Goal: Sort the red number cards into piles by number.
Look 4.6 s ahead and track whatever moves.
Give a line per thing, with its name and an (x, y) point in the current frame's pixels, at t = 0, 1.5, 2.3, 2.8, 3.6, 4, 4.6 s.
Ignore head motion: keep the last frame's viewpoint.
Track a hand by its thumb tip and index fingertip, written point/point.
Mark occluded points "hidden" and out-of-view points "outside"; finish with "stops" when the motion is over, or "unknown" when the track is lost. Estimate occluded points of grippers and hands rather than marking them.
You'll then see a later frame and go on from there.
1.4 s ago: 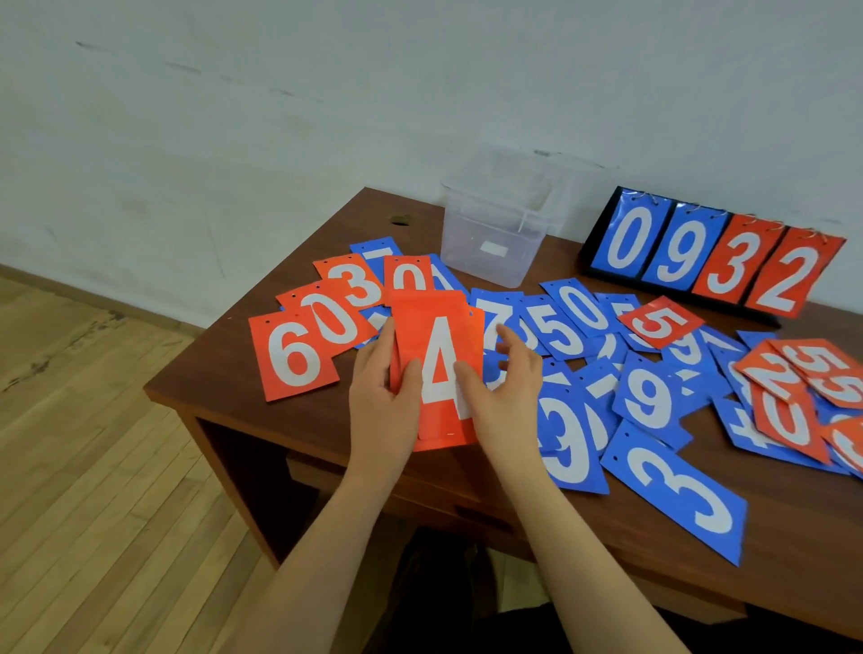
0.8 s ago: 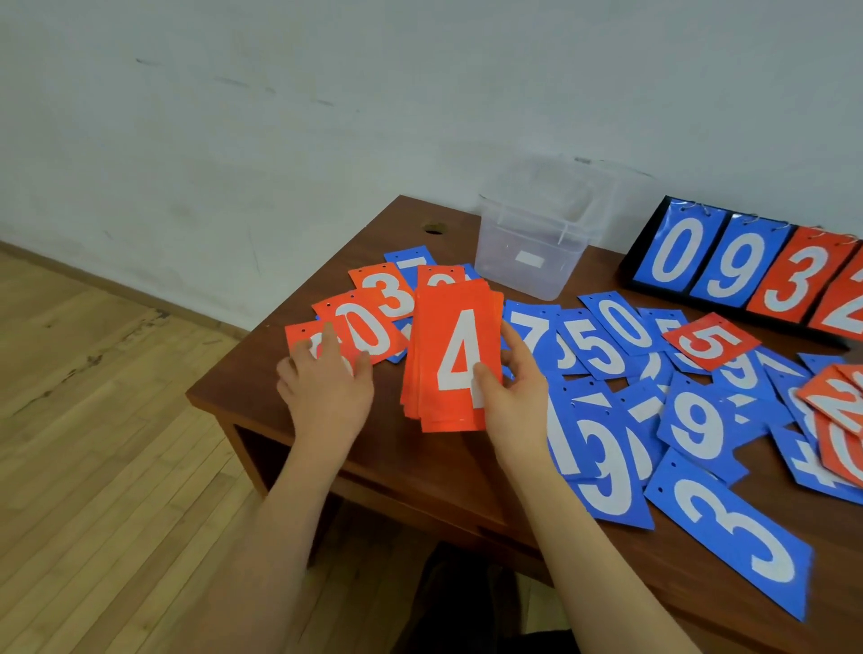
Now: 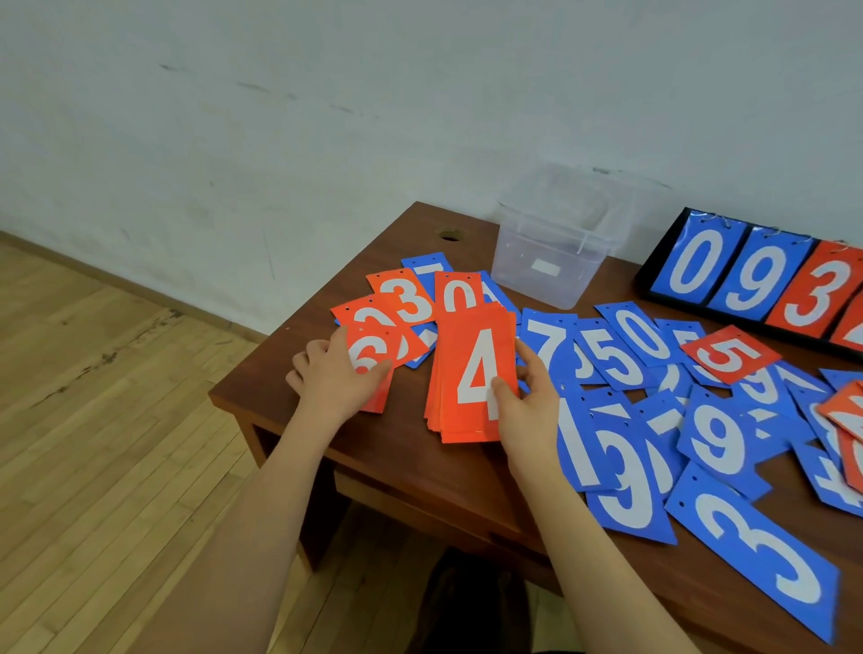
stack of red number cards: (473, 373) (468, 344) (460, 353) (458, 345) (490, 329) (496, 322) (487, 320)
red 6 card: (368, 360) (465, 346) (456, 355) (453, 346) hidden hidden hidden
red 0 card: (383, 328) (379, 331) (372, 315) (385, 274) (493, 323) (498, 316) (491, 310)
red 3 card: (403, 298) (403, 298) (403, 298) (403, 298) (413, 296) (417, 292) (431, 269)
left hand: (388, 359)/(338, 323) (398, 334)/(347, 301) (365, 315)/(342, 292) (362, 290)/(345, 260) (426, 311)/(398, 290) (428, 307)/(402, 275) (416, 272)/(399, 240)
right hand: (501, 370)/(519, 337) (500, 334)/(517, 308) (488, 341)/(506, 317) (490, 333)/(507, 310) (516, 321)/(538, 297) (520, 316)/(534, 292) (516, 308)/(530, 286)

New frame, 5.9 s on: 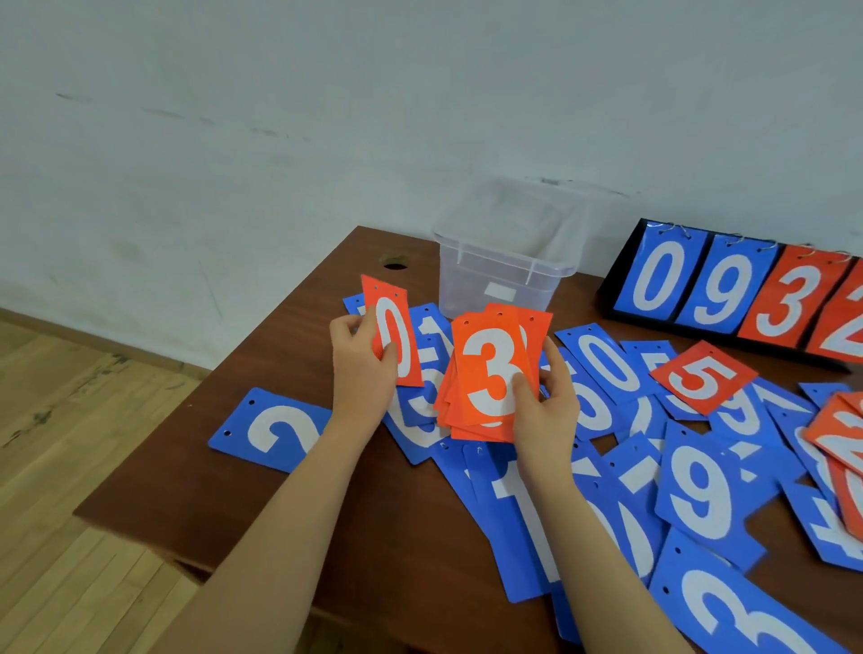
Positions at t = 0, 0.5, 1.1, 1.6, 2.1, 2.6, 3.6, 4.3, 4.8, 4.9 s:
stack of red number cards: (492, 373) (492, 398) (614, 394) (608, 378) (606, 385) (607, 388) (750, 470) (727, 473) (804, 493) (803, 481)
red 0 card: (391, 332) (479, 392) (608, 388) (601, 372) (599, 382) (599, 385) hidden hidden hidden hidden
red 5 card: (703, 376) (703, 376) (703, 376) (677, 398) (657, 414) (704, 387) (741, 474) (714, 471) hidden hidden
red 0 card: (852, 488) (852, 488) (852, 488) (852, 488) (852, 488) (852, 488) (809, 520) (817, 505) (806, 485) (802, 473)
left hand: (391, 337)/(367, 303) (471, 402)/(437, 343) (603, 395)/(570, 339) (595, 375)/(567, 329) (591, 380)/(564, 336) (592, 383)/(565, 337) (732, 460)/(697, 402) (705, 462)/(672, 401) (793, 482)/(740, 413) (797, 472)/(747, 405)
right hand: (523, 366)/(548, 336) (540, 393)/(558, 352) (689, 394)/(688, 366) (680, 408)/(662, 404) (651, 401)/(692, 380) (755, 367)/(790, 345) (836, 534)/(798, 516) outside outside outside

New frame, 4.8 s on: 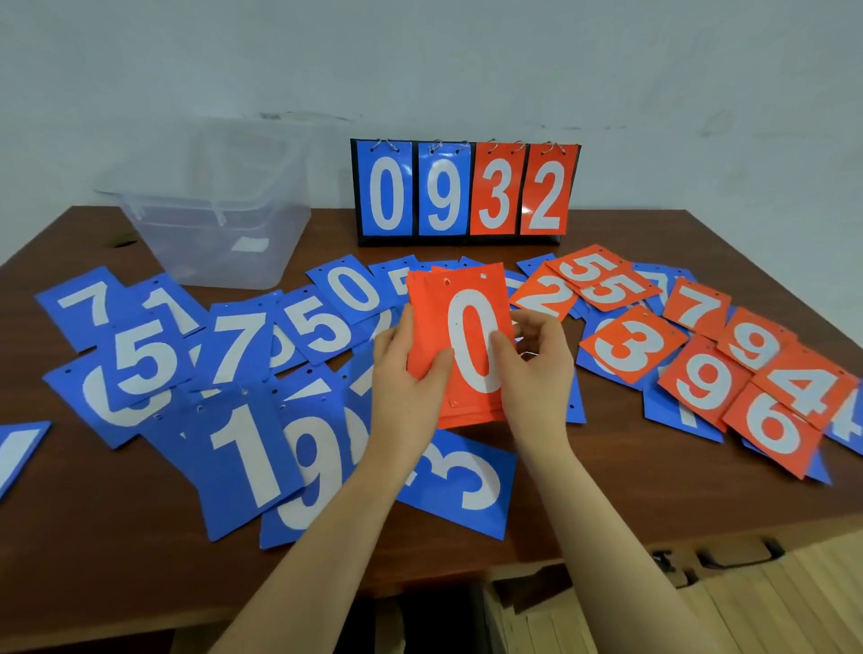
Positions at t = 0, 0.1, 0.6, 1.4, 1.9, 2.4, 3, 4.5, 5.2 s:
stack of red number cards: (457, 347) (465, 337) (450, 322) (432, 338) (502, 348) (516, 344) (492, 353) (554, 374) (523, 368)
red 0 card: (471, 340) (476, 330) (457, 315) (436, 330) hidden hidden hidden hidden hidden
red 2 card: (545, 294) (545, 294) (513, 308) (518, 317) (511, 336) (517, 339) (492, 347) hidden hidden
red 3 card: (632, 344) (632, 344) (632, 344) (632, 344) (632, 344) (635, 338) (557, 375) (553, 374) (524, 369)
red 6 card: (774, 427) (774, 427) (774, 427) (774, 427) (774, 427) (774, 427) (774, 427) (710, 390) (614, 372)
red 9 card: (704, 380) (704, 380) (704, 380) (704, 380) (704, 380) (704, 380) (704, 380) (671, 369) (710, 419)
left hand: (440, 340)/(402, 296) (449, 331)/(411, 287) (432, 315)/(400, 281) (414, 331)/(379, 295) (481, 337)/(442, 298) (492, 333)/(461, 295) (469, 340)/(439, 307) (531, 361)/(500, 322) (502, 357)/(473, 316)
right hand: (500, 325)/(513, 310) (513, 314)/(523, 299) (518, 332)/(508, 327) (531, 326)/(546, 303) (533, 348)/(556, 317) (609, 347)/(609, 334) (555, 371)/(591, 360) (628, 388)/(622, 369) (603, 381)/(659, 374)

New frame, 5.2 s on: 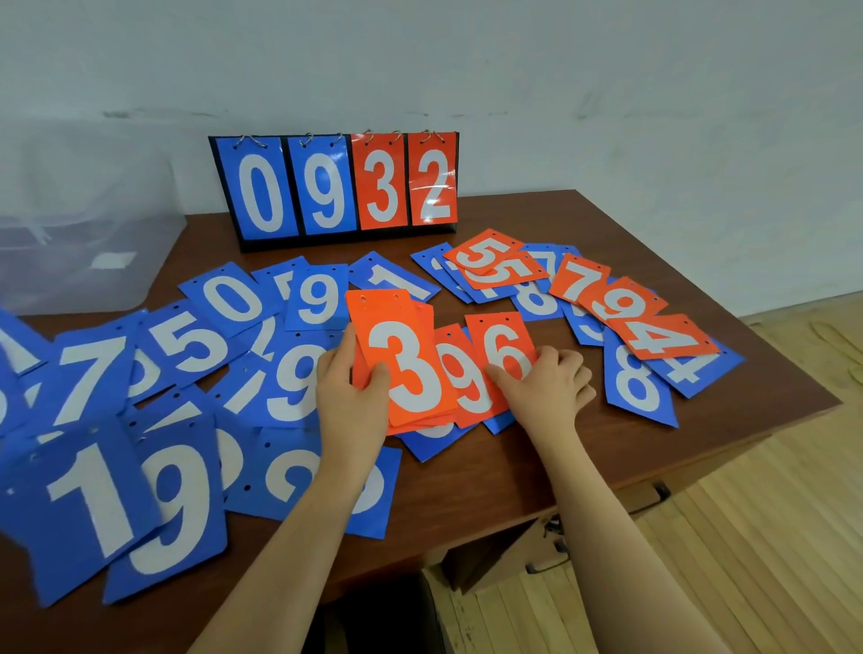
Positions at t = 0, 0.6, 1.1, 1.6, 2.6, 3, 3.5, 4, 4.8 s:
stack of red number cards: (401, 361) (402, 363) (382, 369) (356, 370) (494, 332) (499, 315) (433, 339) (428, 342) (390, 351)
red 6 card: (504, 352) (466, 323) (382, 361) (355, 362) hidden hidden hidden hidden hidden
red 9 card: (462, 376) (462, 376) (446, 391) (441, 385) (516, 318) (528, 279) (458, 317) (444, 323) hidden
red 4 card: (661, 336) (661, 336) (661, 336) (661, 336) (661, 336) (658, 325) (523, 327) (518, 340) (398, 341)
red 9 card: (624, 303) (624, 303) (624, 303) (624, 303) (624, 303) (614, 293) (479, 338) (480, 349) (480, 349)
left hand: (376, 354)/(345, 315) (377, 355)/(346, 312) (357, 366)/(317, 324) (332, 364)/(292, 322) (473, 322)/(441, 285) (479, 304)/(452, 272) (409, 331)/(379, 296) (403, 335)/(376, 298) (361, 345)/(323, 306)
right hand: (490, 363)/(543, 349) (491, 331)/(507, 308) (459, 363)/(481, 349) (463, 384)/(491, 354) (573, 330)/(588, 315) (573, 317)/(587, 304) (503, 356)/(490, 348) (505, 353)/(554, 336) (420, 346)/(433, 315)

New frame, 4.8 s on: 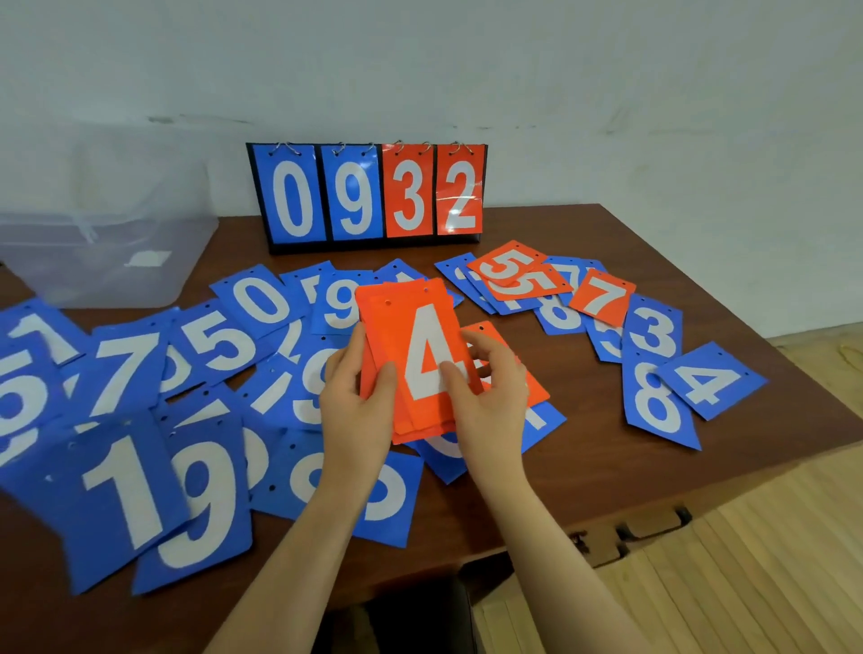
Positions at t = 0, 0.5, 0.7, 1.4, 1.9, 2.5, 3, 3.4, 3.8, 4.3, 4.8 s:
stack of red number cards: (417, 360) (399, 369) (399, 371) (437, 317) (413, 293) (377, 338) (367, 337) (369, 336) (375, 333) (373, 328) (382, 329)
red 4 card: (427, 351) (404, 363) (404, 366) hidden hidden hidden hidden hidden hidden hidden hidden
red 9 card: (506, 361) (484, 366) (487, 363) (449, 304) (417, 283) (379, 330) (368, 328) (369, 327) (375, 325) hidden hidden
red 5 card: (507, 263) (507, 263) (507, 263) (507, 263) (504, 261) (442, 317) (440, 315) (451, 303) (474, 283) (382, 329) (388, 333)
red 5 card: (530, 282) (530, 282) (530, 282) (530, 282) (535, 281) (485, 322) (488, 316) (483, 316) (477, 315) (468, 315) (467, 328)
left hand: (389, 353)/(353, 312) (374, 361)/(340, 323) (372, 364)/(338, 328) (417, 312)/(383, 277) (391, 285)/(365, 256) (351, 332)/(325, 300) (343, 330)/(318, 303) (342, 330)/(318, 301) (349, 328)/(325, 299) (356, 325)/(321, 294) (362, 326)/(329, 293)
right hand: (446, 357)/(461, 326) (484, 373)/(525, 356) (485, 375)/(524, 350) (481, 309)/(495, 284) (475, 291)/(488, 275) (461, 348)/(451, 347) (445, 330)/(473, 329) (464, 303)/(477, 293) (482, 295)/(501, 278) (424, 320)/(438, 307) (460, 340)/(501, 331)

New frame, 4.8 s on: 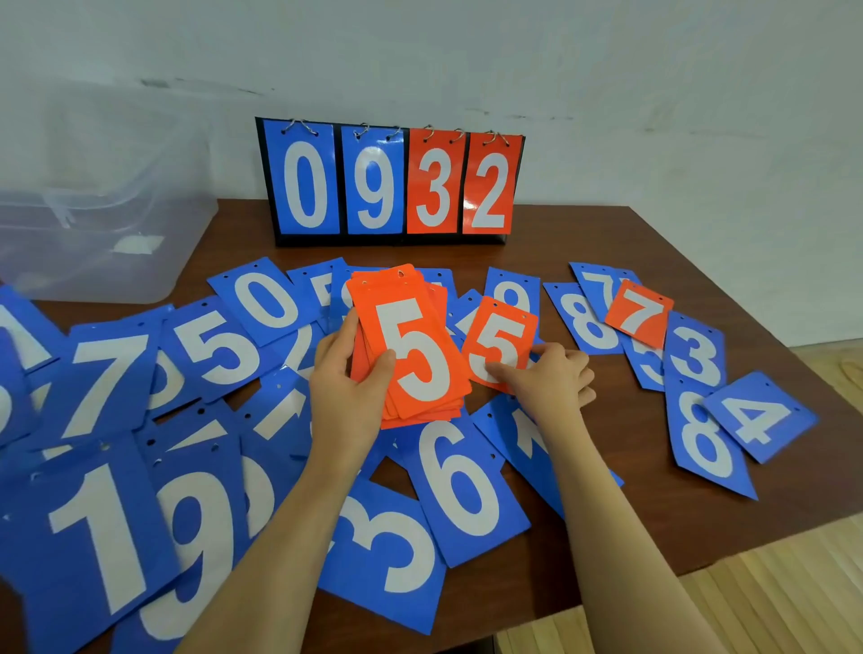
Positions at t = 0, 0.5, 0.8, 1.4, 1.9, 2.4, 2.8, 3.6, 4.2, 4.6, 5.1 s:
stack of red number cards: (409, 347) (414, 341) (414, 341) (510, 350) (518, 331) (462, 346) (465, 343) (430, 381) (303, 480) (327, 498) (327, 488)
red 5 card: (498, 344) (495, 344) (495, 331) (521, 339) (521, 318) (463, 336) (466, 333) hidden hidden hidden hidden
red 7 card: (639, 313) (639, 313) (639, 313) (639, 313) (633, 308) (528, 330) (522, 332) (436, 354) (313, 462) (336, 485) (337, 476)
left hand: (387, 342)/(349, 301) (392, 333)/(355, 290) (390, 334)/(354, 289) (501, 342)/(463, 300) (500, 315)/(471, 284) (442, 335)/(413, 303) (446, 331)/(417, 299) (398, 373)/(353, 323) (271, 468)/(285, 379) (298, 497)/(291, 441) (287, 473)/(281, 416)
right hand: (489, 357)/(533, 347) (487, 361)/(531, 345) (510, 346)/(529, 324) (539, 354)/(557, 325) (595, 318)/(602, 313) (557, 341)/(552, 328) (529, 348)/(572, 335) (474, 393)/(497, 359) (320, 405)/(399, 318) (381, 418)/(399, 381) (400, 423)/(400, 431)

